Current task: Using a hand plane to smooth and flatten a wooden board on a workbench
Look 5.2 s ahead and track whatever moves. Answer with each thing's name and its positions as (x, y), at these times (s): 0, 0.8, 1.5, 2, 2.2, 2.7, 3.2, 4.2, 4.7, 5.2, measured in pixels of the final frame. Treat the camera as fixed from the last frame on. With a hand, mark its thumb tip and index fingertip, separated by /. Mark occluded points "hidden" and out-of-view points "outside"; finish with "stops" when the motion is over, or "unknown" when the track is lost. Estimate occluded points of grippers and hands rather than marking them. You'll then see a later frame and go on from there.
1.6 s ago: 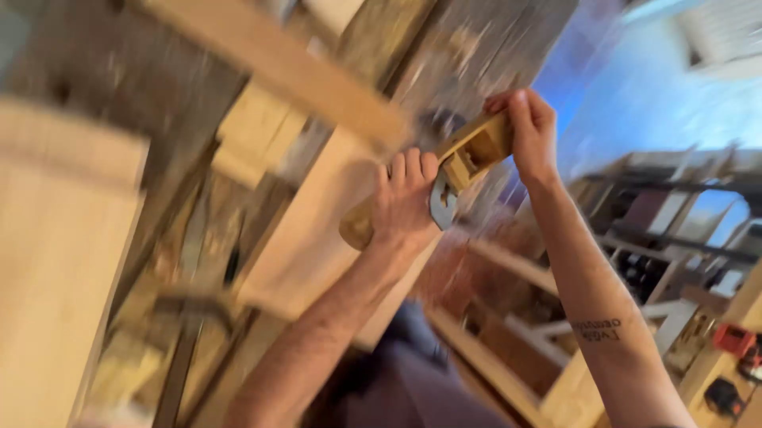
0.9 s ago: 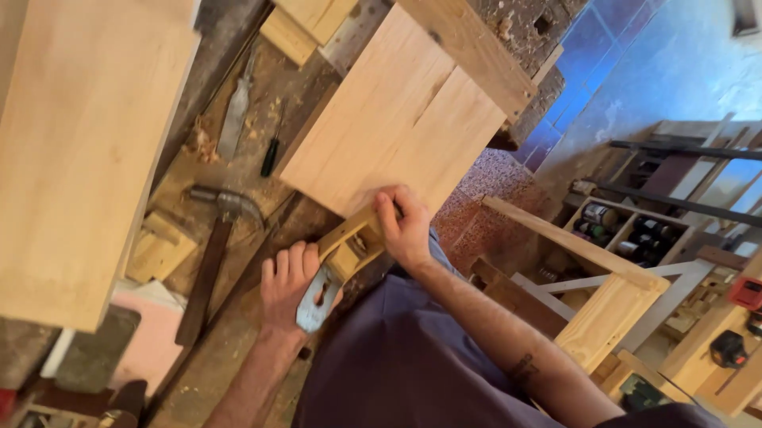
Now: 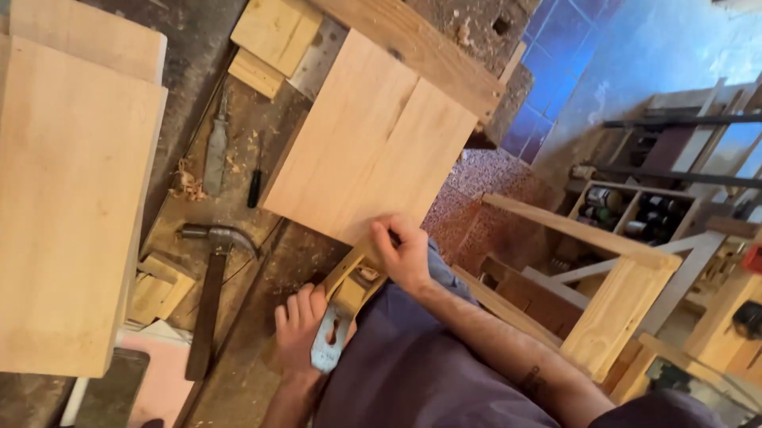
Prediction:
wooden hand plane: (345, 295) (448, 105) (386, 230) (428, 108) (334, 210) (360, 308) (424, 170) (377, 295) (525, 44) (404, 273)
left hand: (348, 299)/(323, 285) (440, 132)/(426, 113) (386, 243)/(367, 214) (434, 133)/(415, 128) (354, 229)/(322, 216) (361, 327)/(332, 318) (411, 184)/(401, 163) (392, 314)/(349, 286) (518, 52)/(508, 40) (403, 285)/(381, 282)
right hand: (376, 220)/(375, 229) (514, 18)/(502, 47) (434, 154)/(429, 163) (525, 94)/(530, 68) (411, 165)/(439, 123) (396, 238)/(387, 229) (464, 99)/(459, 110) (399, 225)/(401, 230) outside (441, 235)/(438, 228)

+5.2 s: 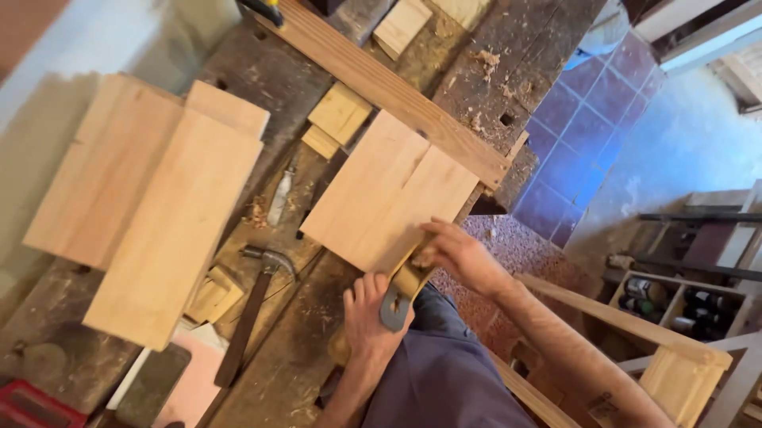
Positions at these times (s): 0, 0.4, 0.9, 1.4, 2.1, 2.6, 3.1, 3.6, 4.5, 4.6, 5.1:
wooden hand plane: (405, 282) (371, 326) (301, 363) (311, 344) (295, 353) (312, 374) (304, 392) (301, 401) (329, 359) (336, 342) (334, 283)
left hand: (404, 294)/(387, 289) (373, 353)/(346, 340) (315, 392)/(283, 395) (327, 375)/(295, 381) (321, 381)/(291, 390) (337, 397)/(312, 409) (333, 417)/(303, 427) (329, 426)/outside (341, 391)/(310, 382) (348, 375)/(312, 359) (332, 296)/(314, 289)
right hand: (435, 252)/(434, 249) (463, 261)/(487, 237) (351, 284)/(341, 238) (424, 193)/(412, 171) (419, 126)/(434, 92) (390, 199)/(388, 164) (406, 194)/(407, 162) (393, 220)/(397, 183) (373, 238)/(368, 200) (373, 237)/(366, 207) (353, 235)/(357, 241)

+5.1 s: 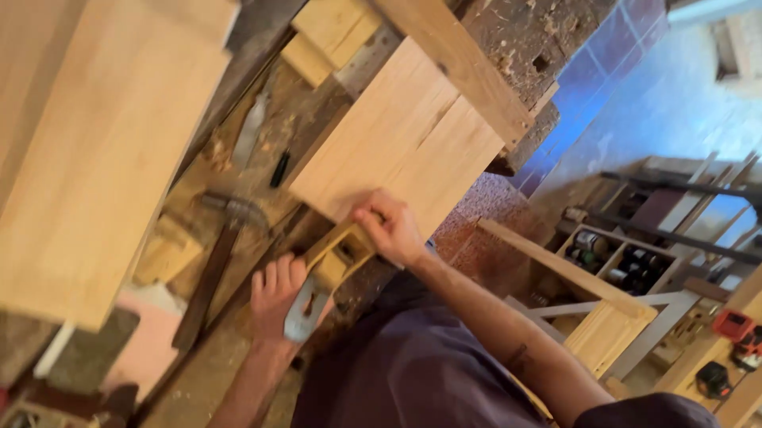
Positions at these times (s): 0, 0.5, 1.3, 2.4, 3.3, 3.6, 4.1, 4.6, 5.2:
wooden hand plane: (327, 267) (516, 39) (358, 275) (422, 152) (323, 305) (313, 285) (419, 113) (431, 96) (479, 92)
left hand: (323, 280)/(302, 270) (504, 62)/(501, 53) (352, 296)/(330, 282) (417, 161)/(396, 154) (329, 322)/(294, 314) (316, 298)/(287, 290) (401, 129)/(388, 136) (440, 102)/(434, 90) (467, 123)/(451, 105)
right hand: (356, 211)/(358, 218) outside (459, 203)/(459, 195) (512, 76)/(497, 59) (362, 251)/(353, 229) (343, 223)/(342, 226) (448, 43)/(442, 55) outside/(477, 18) outside

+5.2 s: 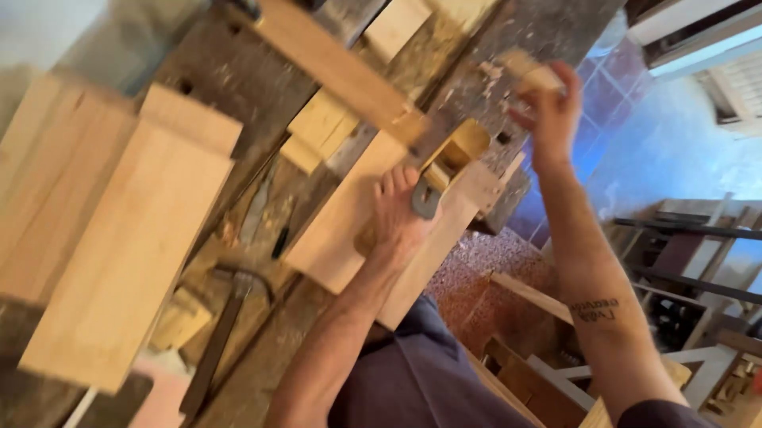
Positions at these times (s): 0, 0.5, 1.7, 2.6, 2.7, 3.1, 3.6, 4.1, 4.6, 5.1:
wooden hand plane: (436, 176) (326, 367) (428, 192) (442, 161) (466, 130) (364, 317) (386, 279) (439, 226) (360, 348) (485, 190)
left hand: (430, 201)/(413, 188) (332, 389)/(301, 386) (417, 205)/(406, 197) (402, 153)/(409, 154) (458, 144)/(448, 129) (361, 333)/(346, 313) (387, 292)/(368, 265) (438, 249)/(421, 226) (360, 362)/(336, 350) (484, 201)/(472, 167)
right hand: (528, 94)/(536, 74) (366, 297)/(364, 273) (474, 129)/(468, 146) (488, 97)/(478, 115) (514, 75)/(510, 92) (403, 252)/(396, 266) (424, 213)/(420, 223) (492, 158)/(483, 176) (396, 283)/(395, 296) (551, 118)/(537, 132)

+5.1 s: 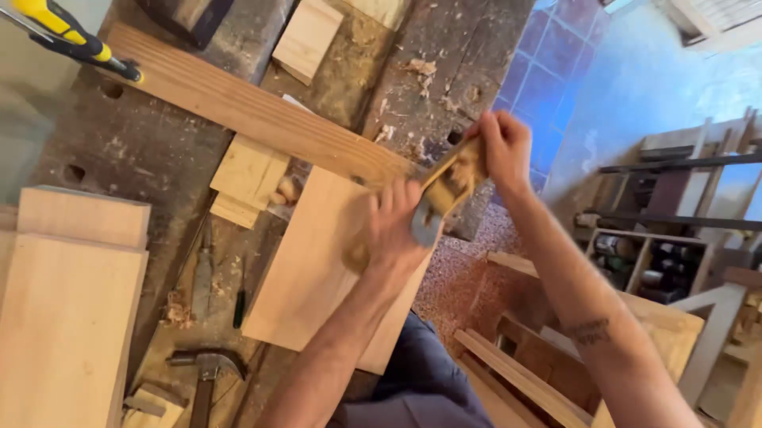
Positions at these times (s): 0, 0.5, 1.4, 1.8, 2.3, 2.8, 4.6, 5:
wooden hand plane: (436, 196) (366, 342) outside outside outside outside (397, 154) (329, 365)
short pale wooden board: (333, 271) (333, 271) (333, 271) (338, 255) (335, 274) (323, 338) (324, 242) (324, 242)
left hand: (436, 211)/(415, 175) (369, 360)/(345, 347) outside outside outside outside (398, 179)/(382, 162) (343, 391)/(310, 373)
right hand: (491, 101)/(480, 118) (400, 289)/(400, 285) (433, 247)/(450, 207) (363, 279)/(362, 224) (342, 287)/(346, 226) (346, 358)/(353, 283) (430, 76)/(431, 96) (353, 284)/(350, 293)

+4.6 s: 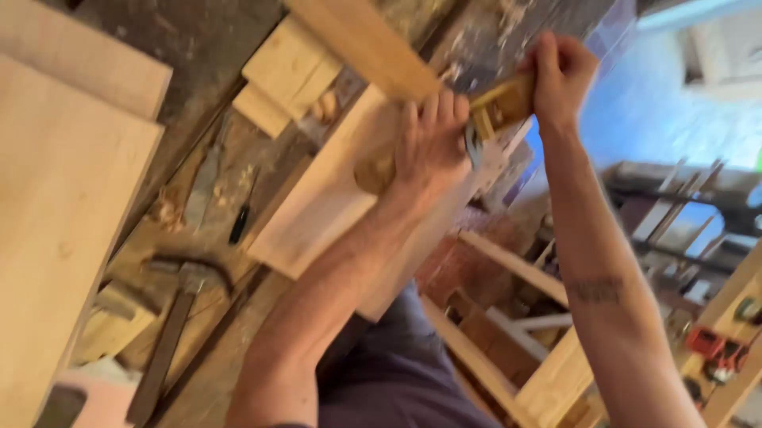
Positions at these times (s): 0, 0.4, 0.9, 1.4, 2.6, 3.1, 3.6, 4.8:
wooden hand plane: (470, 125) (342, 331) (298, 321) (460, 196) (433, 230) (333, 322) (479, 163) (483, 168)
left hand: (465, 152)/(454, 129) (348, 359)/(319, 335) (287, 330)/(273, 317) (449, 223)/(446, 192) (418, 231)/(423, 210) (331, 342)/(306, 312) (499, 174)/(467, 144) (472, 182)/(460, 174)
right hand: (537, 48)/(527, 72) (389, 252)/(383, 260) (340, 248)/(340, 253) (544, 121)/(533, 140) (508, 150)/(497, 162) (376, 253)/(375, 261) (559, 64)/(545, 85) (554, 99)/(540, 113)

